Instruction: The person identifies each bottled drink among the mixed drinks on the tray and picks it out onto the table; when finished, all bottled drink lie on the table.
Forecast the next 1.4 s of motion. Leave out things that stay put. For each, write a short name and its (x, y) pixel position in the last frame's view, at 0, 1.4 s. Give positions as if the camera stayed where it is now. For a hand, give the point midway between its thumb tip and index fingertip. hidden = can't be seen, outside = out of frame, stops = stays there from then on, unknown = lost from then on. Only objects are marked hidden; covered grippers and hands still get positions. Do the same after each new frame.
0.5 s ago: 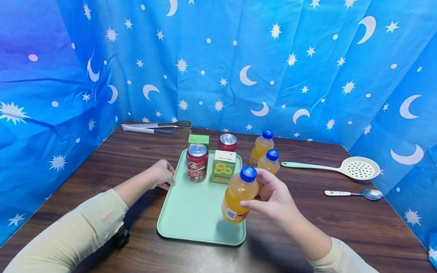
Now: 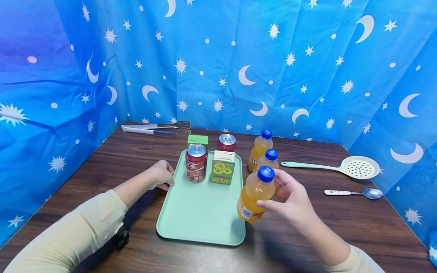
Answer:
orange soda bottle with blue cap: (256, 196) (270, 207)
right hand: (262, 186) (278, 198)

